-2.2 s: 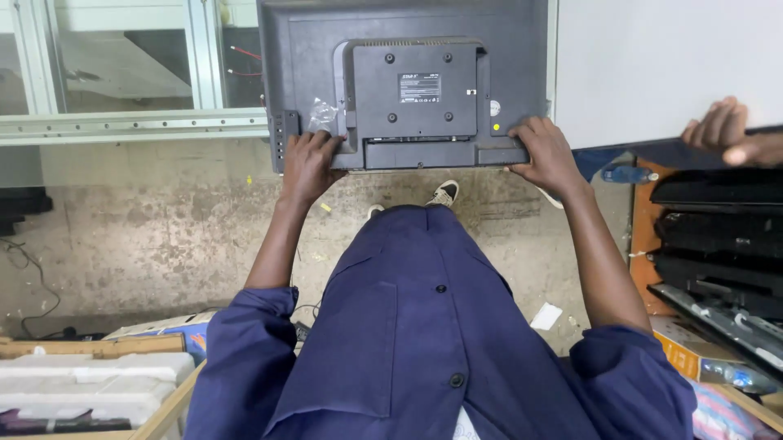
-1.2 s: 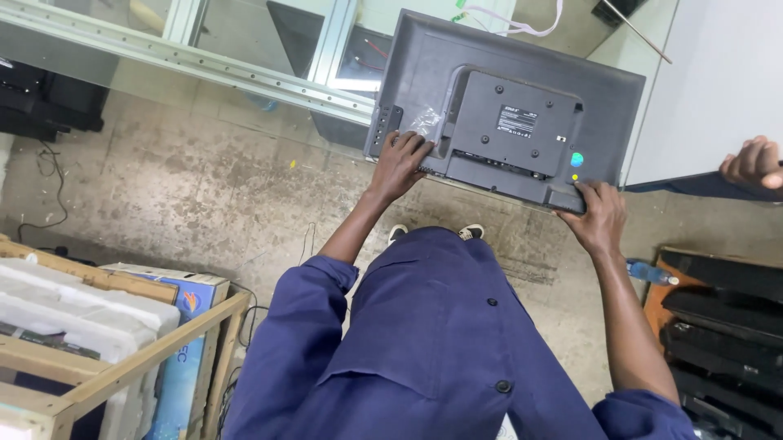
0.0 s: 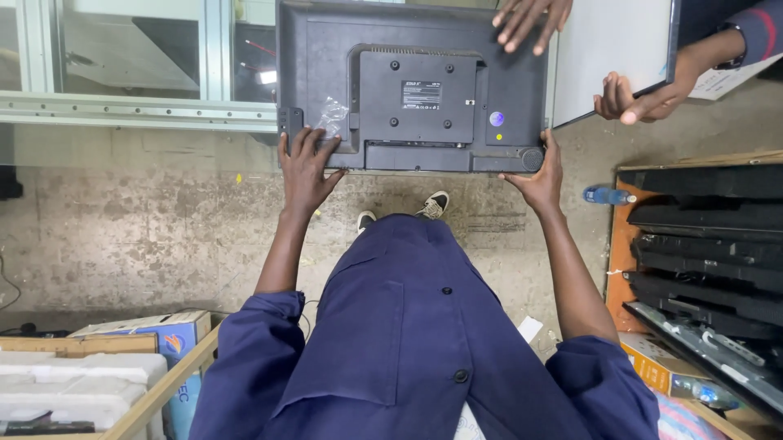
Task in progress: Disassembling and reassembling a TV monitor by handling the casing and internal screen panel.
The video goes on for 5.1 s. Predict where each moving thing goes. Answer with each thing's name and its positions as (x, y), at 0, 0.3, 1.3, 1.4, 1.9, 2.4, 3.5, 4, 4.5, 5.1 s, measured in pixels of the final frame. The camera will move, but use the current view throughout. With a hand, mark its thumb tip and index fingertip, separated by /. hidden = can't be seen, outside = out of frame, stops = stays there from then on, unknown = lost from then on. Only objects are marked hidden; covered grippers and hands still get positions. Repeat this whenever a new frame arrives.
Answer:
black flat-screen TV monitor: (412, 87) (393, 87) (376, 86) (376, 83) (383, 83) (391, 86) (371, 73) (352, 68) (343, 64) (354, 72)
left hand: (341, 173)/(336, 138) (329, 173)/(284, 115) (254, 119)/(230, 115) (254, 115)/(231, 115) (250, 120)/(234, 119) (278, 143)/(242, 122) (247, 135)/(231, 119) (245, 123)/(224, 110) (233, 120)/(224, 112) (235, 130)/(237, 124)
right hand: (498, 172)/(543, 129) (489, 165)/(518, 129) (504, 133)/(515, 112) (500, 125)/(514, 109) (496, 155)/(518, 113) (497, 158)/(508, 122) (471, 150)/(492, 116) (460, 149)/(481, 112) (444, 146)/(464, 105) (454, 144)/(474, 105)

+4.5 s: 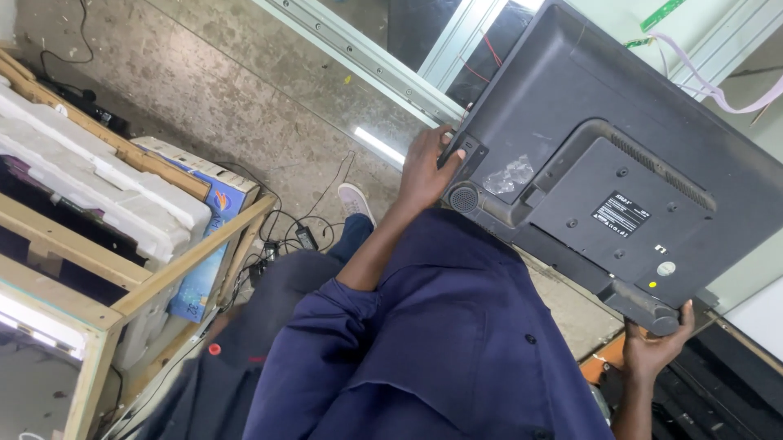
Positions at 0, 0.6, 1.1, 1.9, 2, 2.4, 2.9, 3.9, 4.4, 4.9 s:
black flat-screen TV monitor: (615, 181) (614, 188) (620, 191) (630, 197) (636, 200) (672, 205) (675, 175) (681, 150) (671, 161) (688, 153)
left hand: (460, 154)/(451, 128) (446, 150)/(450, 140) (448, 155)/(465, 131) (564, 243)/(594, 221) (571, 245)/(599, 222) (639, 211)/(654, 184) (627, 152)/(628, 111) (627, 135)/(623, 111) (631, 140)/(638, 83) (648, 132)/(646, 78)
right hand: (631, 309)/(691, 303) (639, 310)/(697, 304) (638, 311)/(698, 305) (691, 353)/(729, 315) (713, 356)/(750, 321) (653, 236)/(711, 201) (673, 192)/(712, 165) (631, 140)/(647, 112) (715, 209)/(782, 170) (770, 169)/outside

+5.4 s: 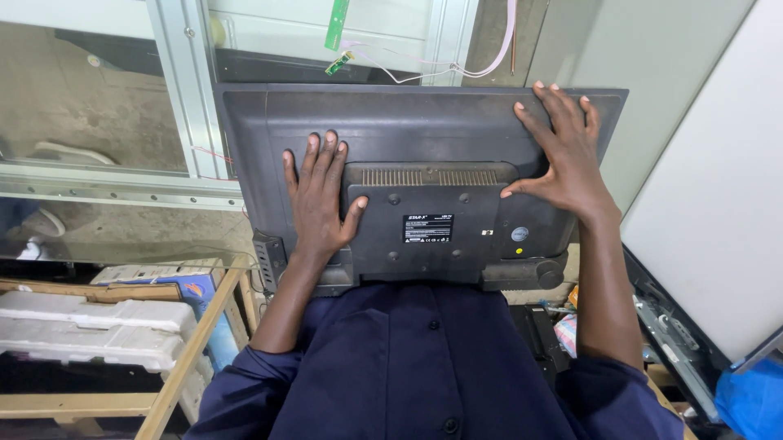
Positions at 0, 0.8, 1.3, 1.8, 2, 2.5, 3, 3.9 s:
black flat-screen TV monitor: (418, 196) (425, 204) (419, 219) (416, 219) (415, 219) (420, 236) (432, 247) (434, 247)
left hand: (365, 199)/(345, 145) (375, 216)/(336, 151) (366, 255)/(324, 195) (374, 281)/(330, 222) (374, 280)/(332, 222) (378, 292)/(337, 235) (374, 308)/(344, 279) (378, 331)/(372, 323)
right hand: (497, 199)/(514, 109) (497, 204)/(514, 120) (491, 211)/(507, 129) (490, 214)/(502, 134) (488, 214)/(503, 134) (490, 236)/(513, 160) (517, 310)/(549, 292) (534, 335)/(573, 334)

